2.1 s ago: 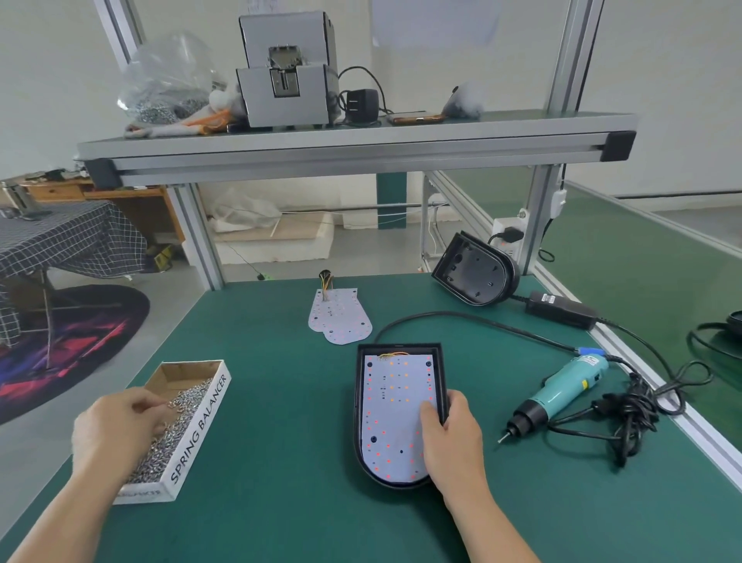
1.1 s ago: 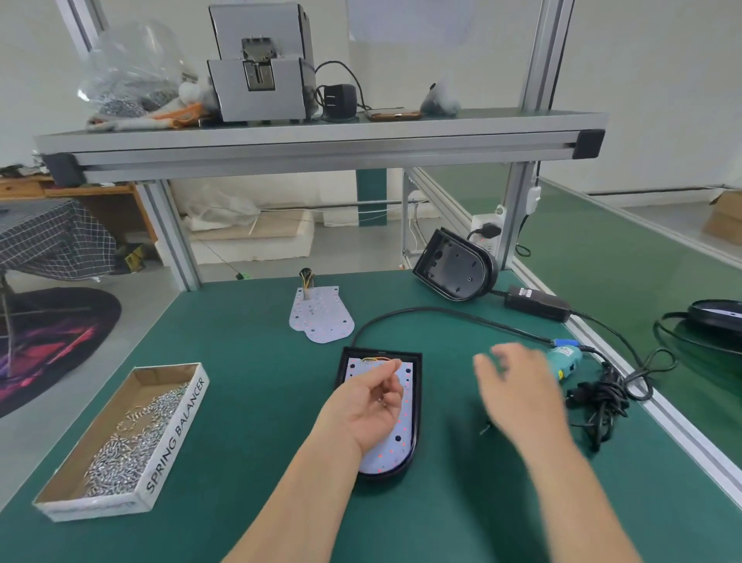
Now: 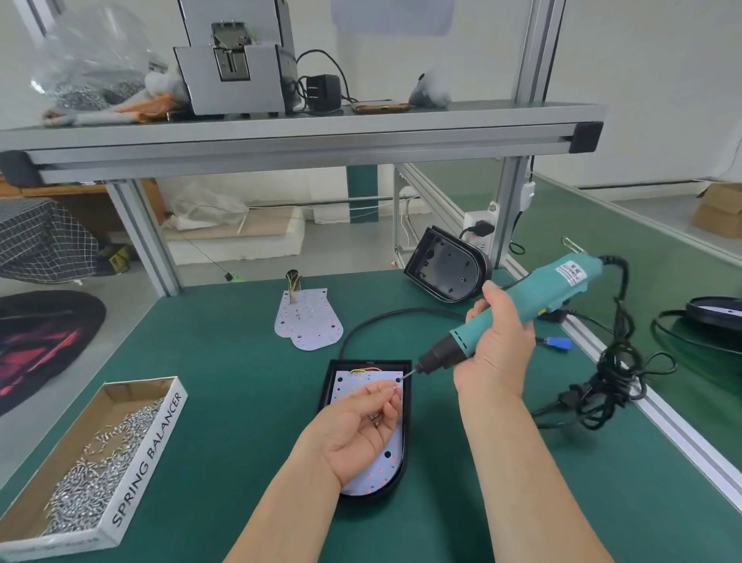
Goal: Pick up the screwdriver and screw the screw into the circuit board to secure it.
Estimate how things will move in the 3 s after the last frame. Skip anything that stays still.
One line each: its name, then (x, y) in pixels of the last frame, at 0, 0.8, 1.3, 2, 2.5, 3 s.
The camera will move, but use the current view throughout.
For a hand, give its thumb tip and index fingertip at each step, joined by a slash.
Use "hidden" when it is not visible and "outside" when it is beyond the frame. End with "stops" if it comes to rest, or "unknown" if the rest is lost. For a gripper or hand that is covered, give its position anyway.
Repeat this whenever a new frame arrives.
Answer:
teal electric screwdriver: (512, 309) (493, 309) (489, 285) (461, 292) (449, 300) (413, 310)
assembled black lamp with LED board: (364, 428) (364, 428) (378, 427) (348, 410) (353, 414) (353, 416)
left hand: (397, 398)/(397, 390) (400, 400)/(395, 390) (399, 384)/(390, 379) (387, 390)/(374, 393) (374, 403)/(390, 379) (374, 402)/(392, 373)
right hand: (479, 284)/(493, 293) (464, 282)/(474, 293) (458, 271)/(466, 281) (447, 281)/(456, 287) (432, 293)/(440, 299) (413, 303)/(421, 307)

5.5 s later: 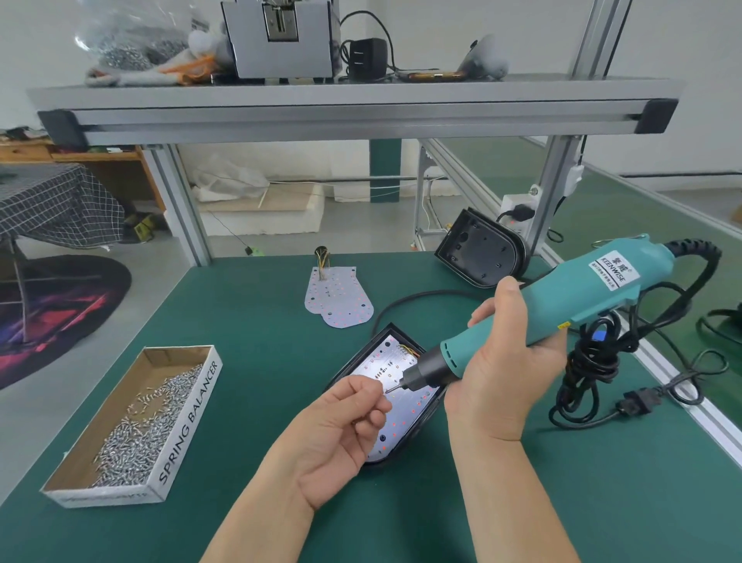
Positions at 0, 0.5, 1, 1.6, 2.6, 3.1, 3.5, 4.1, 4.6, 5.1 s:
teal electric screwdriver: hidden (547, 307) (536, 296) (438, 318) (414, 317) (439, 313) (539, 316) (590, 314) (581, 304) (585, 308)
assembled black lamp with LED board: (385, 392) (385, 392) (385, 392) (374, 399) (370, 403) (380, 404) (443, 451) stops
small silver screws: (384, 394) (387, 392) hidden hidden hidden hidden hidden hidden (409, 394) (412, 399)
left hand: (382, 392)/(376, 395) (388, 394)/(383, 405) (372, 357)/(373, 371) (349, 405)/(308, 422) (350, 404)/(322, 432) (355, 411)/(323, 441) (386, 400)/(373, 455) (366, 402)/(381, 390) (402, 408)/(423, 398) (411, 411)/(422, 396)

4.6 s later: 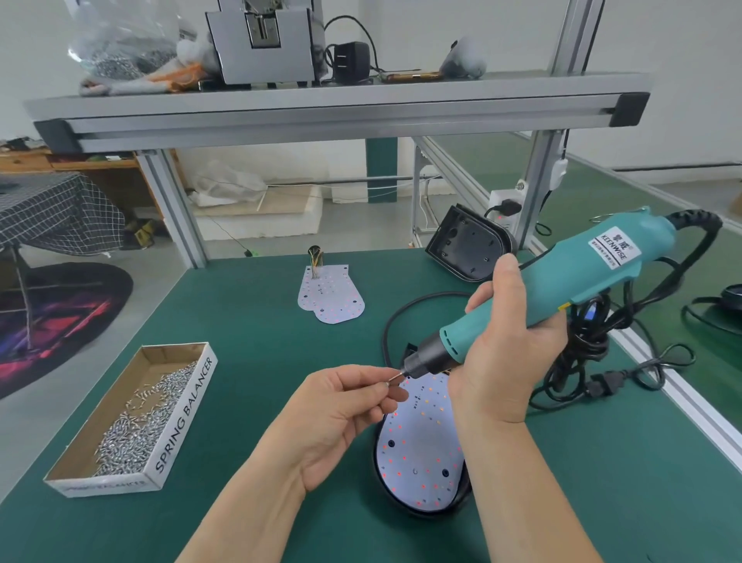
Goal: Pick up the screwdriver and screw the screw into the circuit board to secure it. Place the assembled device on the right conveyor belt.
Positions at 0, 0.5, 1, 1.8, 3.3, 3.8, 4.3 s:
teal electric screwdriver: (545, 288) (550, 292) (558, 294) (557, 273) (462, 278) (573, 316) (572, 380)
assembled black lamp with LED board: (424, 436) (424, 436) (424, 436) (428, 432) (425, 431) (418, 413) (419, 407)
left hand: (385, 394)/(403, 383) (392, 395)/(402, 381) (398, 394)/(411, 379) (411, 378)/(379, 407) (413, 400)/(386, 408) (404, 388)/(395, 392) (397, 385)/(384, 387)
right hand: (506, 259)/(503, 287) (508, 264)/(503, 300) (520, 266)/(520, 298) (515, 255)/(520, 275) (425, 276)/(438, 303) (553, 289)/(589, 294) (542, 318)/(546, 284)

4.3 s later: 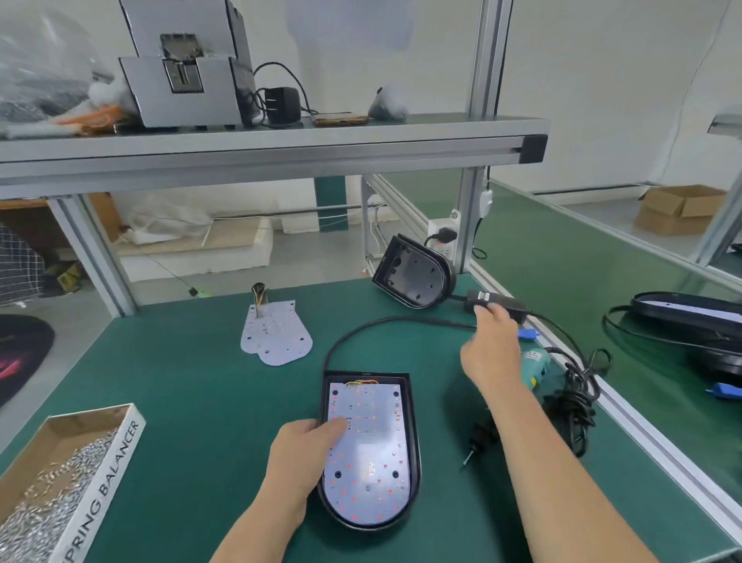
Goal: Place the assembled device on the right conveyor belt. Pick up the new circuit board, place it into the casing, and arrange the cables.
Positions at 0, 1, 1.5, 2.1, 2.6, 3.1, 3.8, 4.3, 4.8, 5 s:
assembled black lamp with LED board: (369, 448) (363, 421) (492, 351) hidden hidden outside hidden hidden hidden hidden
black plastic casing: (412, 273) (412, 273) (412, 273) (412, 273) (412, 273) (412, 273) (412, 273) (412, 273) (404, 279) (374, 303)
white LED circuit board with cable: (249, 335) (249, 335) (249, 335) (249, 335) (249, 335) (249, 335) (249, 335) (249, 335) (254, 346) (256, 349)
left hand: (345, 427)/(333, 430) (335, 397)/(303, 437) (310, 393)/(331, 447) unknown
right hand: (483, 340)/(483, 307) (391, 408)/(400, 401) (531, 356)/(531, 351) unknown

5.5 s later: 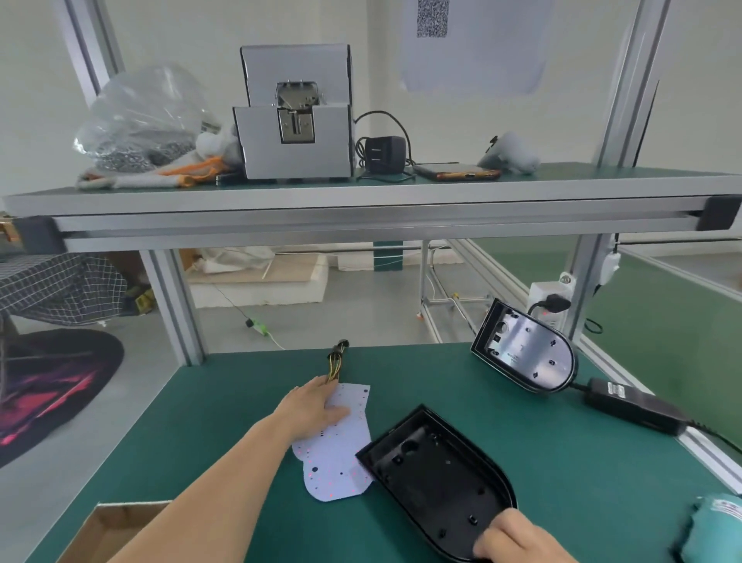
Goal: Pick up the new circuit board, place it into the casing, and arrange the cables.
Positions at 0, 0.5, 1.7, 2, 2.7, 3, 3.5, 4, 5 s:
white LED circuit board with cable: (337, 443) outside outside outside outside outside outside outside outside
black plastic casing: (438, 482) outside outside outside outside outside outside outside outside
white LED circuit board with cable: (304, 445) hidden outside stops
left hand: (345, 405)/(335, 378) (332, 511)/(329, 456) outside (157, 494)/(153, 451) (259, 537)/outside (228, 545)/(263, 554) outside outside outside
right hand: outside outside (453, 519)/(440, 471) (479, 480)/(469, 484) (502, 406)/(508, 400) (503, 410)/(498, 414) (368, 354)/(376, 366) (332, 403)/(341, 419) (574, 293)/(556, 283)

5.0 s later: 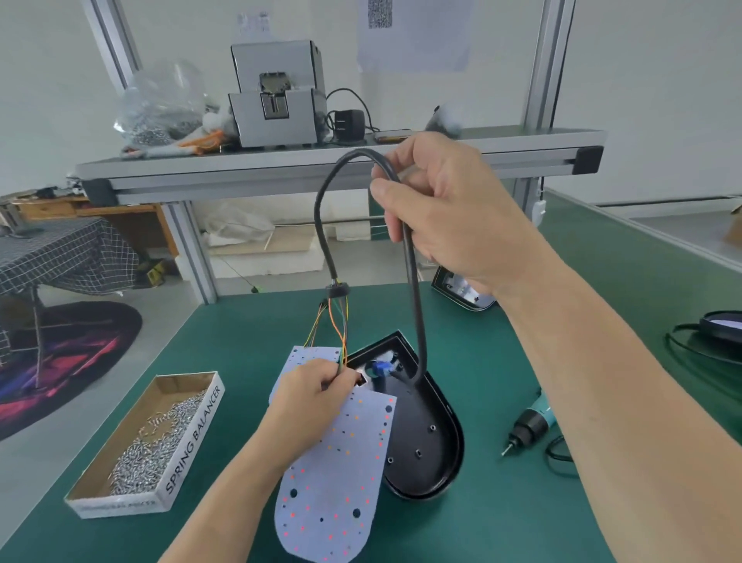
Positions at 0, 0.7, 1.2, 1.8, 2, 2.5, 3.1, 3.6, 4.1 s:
white LED circuit board with cable: (334, 474) (341, 469) (343, 444) (343, 409) (331, 403) (272, 363) (316, 430) (319, 440) (324, 443)
black plastic casing: (412, 418) (414, 449) (415, 404) (391, 390) (386, 374) (319, 339) (348, 376) (366, 385) (350, 354)
left hand: (352, 369)/(323, 398) (377, 373)/(334, 391) (360, 336)/(374, 354) (335, 310)/(354, 324) (325, 311)/(343, 328) (281, 306)/(296, 312) (320, 324)/(298, 360) (333, 336)/(297, 361) (350, 352)/(328, 377)
right hand: (382, 184)/(382, 183) (395, 137)/(403, 105) (370, 225)/(384, 219) (411, 280)/(357, 305) (416, 278)/(369, 326) (427, 376)/(443, 400) (348, 298)/(338, 292) (355, 326)/(358, 305) (356, 339)/(358, 335)

